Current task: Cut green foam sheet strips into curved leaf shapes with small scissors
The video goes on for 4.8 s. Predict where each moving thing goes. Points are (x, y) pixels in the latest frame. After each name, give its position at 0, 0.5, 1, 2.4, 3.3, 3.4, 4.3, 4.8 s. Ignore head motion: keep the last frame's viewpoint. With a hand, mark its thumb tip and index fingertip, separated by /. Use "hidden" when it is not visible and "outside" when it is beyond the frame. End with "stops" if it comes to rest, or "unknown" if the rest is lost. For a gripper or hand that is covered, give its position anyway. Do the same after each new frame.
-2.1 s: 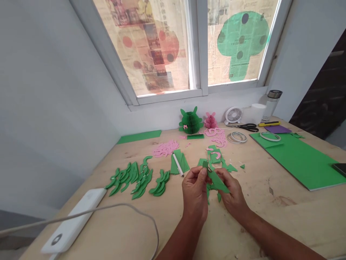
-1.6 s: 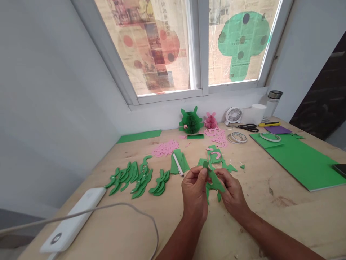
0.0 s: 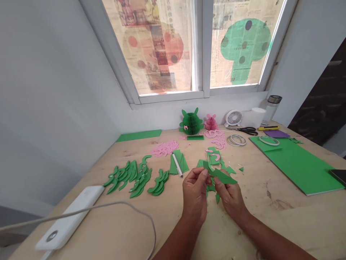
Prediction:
right hand: (215, 178)/(210, 184) (215, 179)/(214, 190) (214, 179)/(221, 195) (216, 179)/(209, 177) (216, 178)/(215, 190) (216, 178)/(216, 189) (215, 179)/(214, 191) (216, 180)/(211, 183)

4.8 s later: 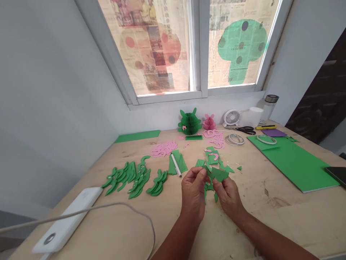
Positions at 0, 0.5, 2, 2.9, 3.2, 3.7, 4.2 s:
small thread snips: (211, 176) (211, 175) (230, 169) (227, 166) stops
right hand: (213, 179)/(209, 182) (214, 178)/(210, 183) (228, 162)/(223, 168) (217, 168)/(222, 174) (218, 167)/(221, 173) (217, 168)/(222, 174) (219, 166)/(225, 174)

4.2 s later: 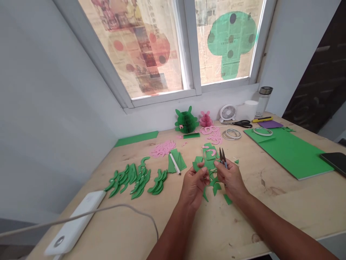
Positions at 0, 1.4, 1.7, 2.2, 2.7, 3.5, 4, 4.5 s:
small thread snips: (223, 159) (213, 166) (217, 161) (219, 163) (219, 161) (208, 172) (209, 174) (209, 175)
green foam leaf piece: (196, 165) (196, 157) (201, 157) (206, 161) (207, 162) (197, 161) (199, 162) (199, 163)
left hand: (207, 168)/(204, 166) (203, 167)/(199, 169) (207, 170)/(203, 171) (206, 169)/(203, 170) (209, 169)/(203, 171) (197, 164)/(195, 168) (200, 165)/(197, 170) (201, 167)/(198, 172)
right hand: (214, 161)/(220, 168) (206, 169)/(209, 173) (210, 165)/(210, 167) (210, 165)/(212, 167) (211, 164)/(212, 166) (205, 168)/(205, 178) stops

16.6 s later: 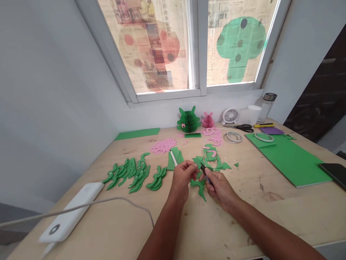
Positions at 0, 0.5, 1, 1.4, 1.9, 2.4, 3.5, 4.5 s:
green foam leaf piece: (198, 163) (200, 164) (200, 168) stops

